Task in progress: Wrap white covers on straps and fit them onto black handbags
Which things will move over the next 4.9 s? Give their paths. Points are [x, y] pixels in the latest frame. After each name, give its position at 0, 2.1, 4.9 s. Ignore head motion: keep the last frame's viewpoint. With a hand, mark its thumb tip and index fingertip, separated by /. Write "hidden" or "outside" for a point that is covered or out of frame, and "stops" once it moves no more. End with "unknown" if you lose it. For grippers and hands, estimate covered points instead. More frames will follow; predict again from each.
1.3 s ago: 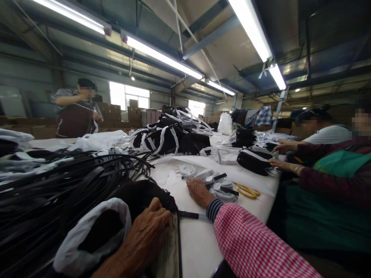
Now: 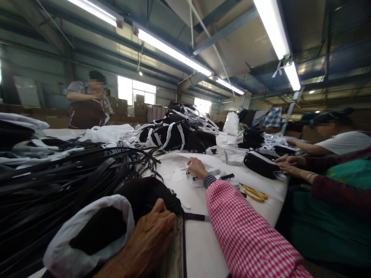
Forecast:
coiled white strap with metal clips: [193, 173] [191, 206] [191, 206]
left hand: [163, 230]/[167, 236] [167, 224]/[164, 227] unknown
right hand: [185, 168]/[188, 165] [259, 257]/[255, 265] unknown

